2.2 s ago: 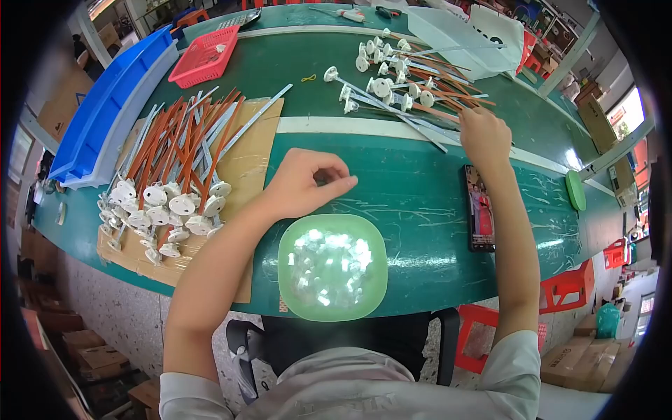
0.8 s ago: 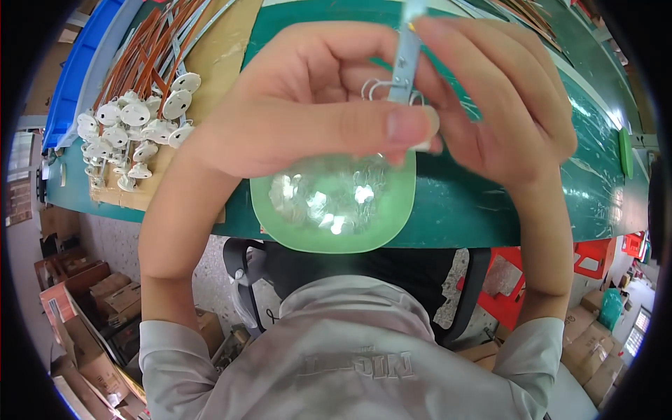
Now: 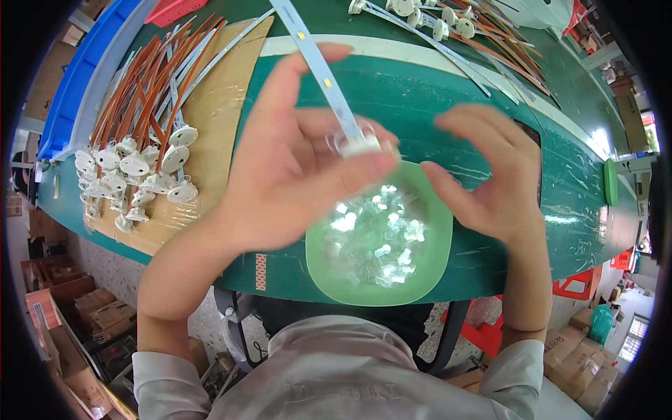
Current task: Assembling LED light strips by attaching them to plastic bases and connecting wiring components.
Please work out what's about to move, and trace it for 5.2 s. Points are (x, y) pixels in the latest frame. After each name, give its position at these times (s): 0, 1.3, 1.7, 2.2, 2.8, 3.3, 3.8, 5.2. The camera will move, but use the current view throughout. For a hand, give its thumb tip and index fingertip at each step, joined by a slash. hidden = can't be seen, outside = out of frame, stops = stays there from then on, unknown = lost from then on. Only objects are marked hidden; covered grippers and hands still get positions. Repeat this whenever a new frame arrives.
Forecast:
LED strip with white round base: (323, 76) (317, 84) (314, 94) (277, 66) (268, 78) (262, 81) (266, 84) (250, 135)
left hand: (382, 159)/(342, 56) (356, 260)/(376, 102) (360, 260)/(388, 117) (348, 140)/(349, 52) (356, 177)/(362, 104) (355, 180)/(359, 111) (357, 179)/(363, 112) (366, 193)/(380, 116)
right hand: (438, 172)/(441, 153) (407, 219)/(403, 216) (399, 226)/(403, 224) (363, 255)/(356, 234) (370, 258)/(367, 249) (368, 256)/(371, 252) (362, 259)/(365, 251) (417, 171)/(412, 159)

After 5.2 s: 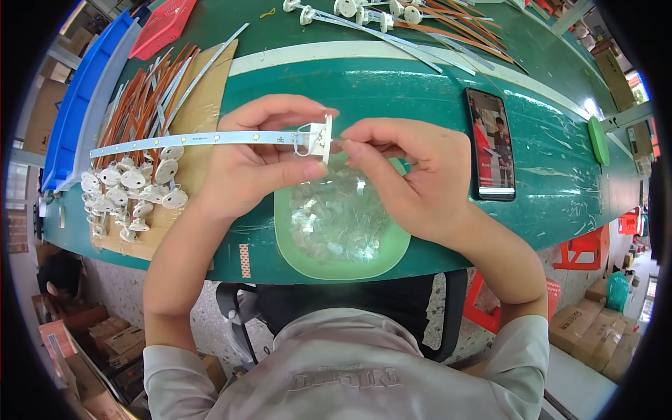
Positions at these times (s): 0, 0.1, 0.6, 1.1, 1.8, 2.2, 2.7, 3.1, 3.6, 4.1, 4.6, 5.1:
LED strip with white round base: (215, 139) (215, 138) (211, 140) (212, 144) (215, 132) (217, 141) (226, 174) (232, 175) (234, 151) (227, 151) (215, 159) (222, 163)
left hand: (317, 173)/(319, 106) (315, 169)/(317, 105) (313, 169)/(313, 103) (319, 171)/(316, 114) (315, 176)/(312, 114) (316, 177)/(313, 110) (307, 219)/(300, 131) (314, 223)/(303, 144) (293, 227)/(304, 144) (313, 194)/(311, 122) (320, 187)/(313, 124) (312, 186)/(297, 127)
right hand: (356, 145)/(350, 136) (355, 145)/(349, 135) (350, 153)/(347, 146) (342, 161)/(338, 155) (345, 168)/(337, 156) (345, 165)/(342, 155) (349, 178)/(349, 167) (350, 179)/(349, 172) (340, 188)/(341, 177) (346, 183)/(343, 171) (351, 162)/(346, 154) (343, 165)/(339, 159)

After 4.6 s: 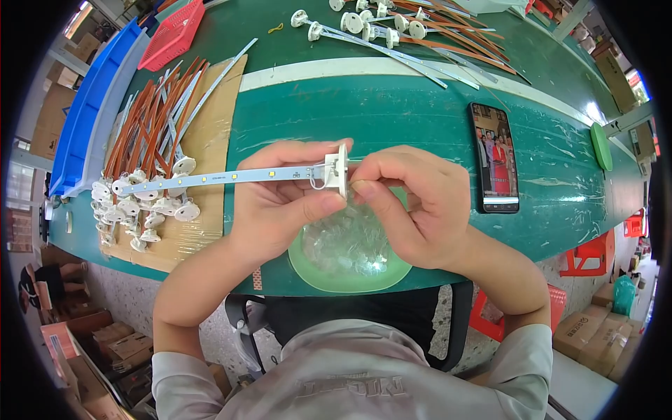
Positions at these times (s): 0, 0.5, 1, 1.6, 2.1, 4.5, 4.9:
LED strip with white round base: (233, 177) (240, 182) (239, 167) (247, 166) (251, 164) hidden hidden
left hand: (334, 205)/(328, 145) (326, 204)/(312, 147) (320, 226)/(317, 157) (315, 251)/(328, 175) (313, 233)/(317, 165) (105, 153)/(92, 146) (96, 163)/(83, 158)
right hand: (364, 182)/(359, 174) (356, 184)/(352, 179) (353, 202)/(348, 193) (350, 225)/(343, 210) (349, 219)/(343, 208) outside (391, 315)/(380, 306)

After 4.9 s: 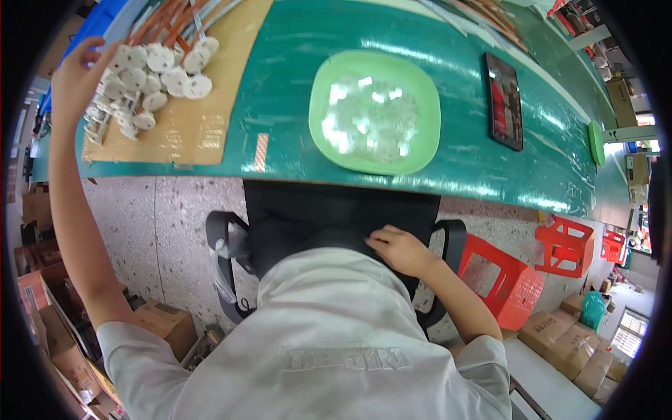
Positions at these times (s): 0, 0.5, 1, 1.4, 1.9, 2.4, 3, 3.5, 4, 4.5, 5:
left hand: (113, 45)/(98, 44) (108, 49)/(101, 47) (130, 87)/(126, 78) (131, 131)/(126, 127) (308, 265)/(300, 254) (295, 269)/(294, 260) (306, 269)/(324, 244) (592, 223)/(591, 158) (322, 1)/outside (340, 16)/(331, 11) (345, 22)/(333, 18)
right hand: (380, 252)/(370, 242) (380, 240)/(380, 239) (429, 207)/(434, 192) (397, 234)/(392, 215) (379, 298)/(386, 293) (402, 214)/(398, 203) (462, 224)/(473, 228) (209, 386)/(226, 371) (377, 7)/(392, 1) outside outside

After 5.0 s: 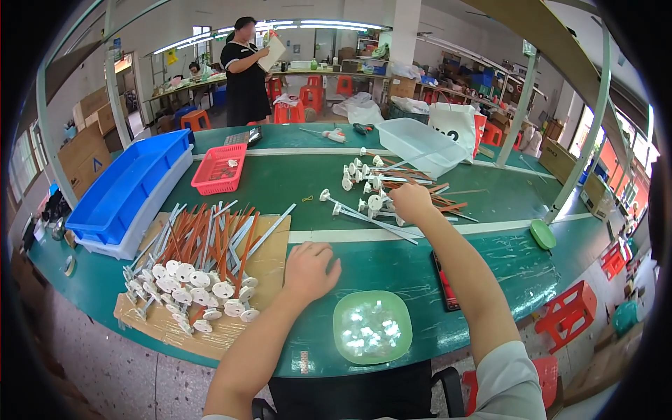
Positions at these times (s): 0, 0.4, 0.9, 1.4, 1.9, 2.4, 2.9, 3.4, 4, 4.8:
LED strip with white round base: hidden hidden (377, 230) (328, 242) (331, 240) (327, 239) (291, 235) (295, 235) (305, 273) (313, 286)
brown-backed LED strip with white base: (420, 206) (431, 230) (427, 234) stops
left hand: (337, 262)/(329, 259) (341, 268)/(334, 266) (326, 246)/(333, 261) (355, 293)/(365, 282) (367, 321)/(375, 294) (366, 313)/(373, 292) (350, 281)/(347, 265) (360, 290)/(357, 273) (370, 302)/(364, 267) (372, 321)/(368, 280)
right hand: (401, 203)/(399, 202) (374, 217)/(362, 205) (346, 228)/(346, 217) (371, 300)/(367, 288) (378, 304)/(376, 297) (377, 301)/(373, 291) (368, 342)/(361, 325) (368, 338)/(368, 334) (377, 297)/(374, 291) (381, 306)/(383, 298)

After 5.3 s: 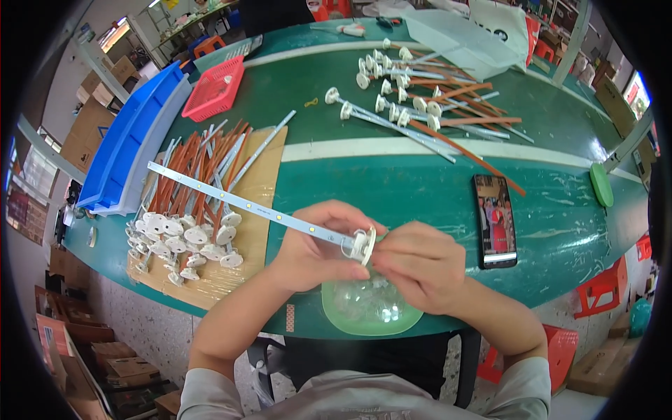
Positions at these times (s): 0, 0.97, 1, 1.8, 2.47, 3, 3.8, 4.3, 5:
LED strip with white round base: (260, 211) (264, 227) (264, 226) (267, 221) (265, 217) (270, 217) (276, 220) (286, 221) (262, 229)
left hand: (364, 280)/(367, 224) (377, 267)/(380, 207) (376, 269)/(381, 210) (376, 267)/(381, 215) (377, 267)/(382, 215) (375, 269)/(382, 215) (362, 268)/(361, 217) (326, 249)/(328, 204) (345, 255)/(333, 204)
right hand: (378, 265)/(376, 257) (390, 248)/(390, 245) (390, 248)/(390, 246) (388, 249)/(388, 247) (388, 249)/(386, 247) (390, 248)/(388, 246) (380, 262)/(380, 254) (375, 254)/(381, 248) (370, 257)/(376, 243)

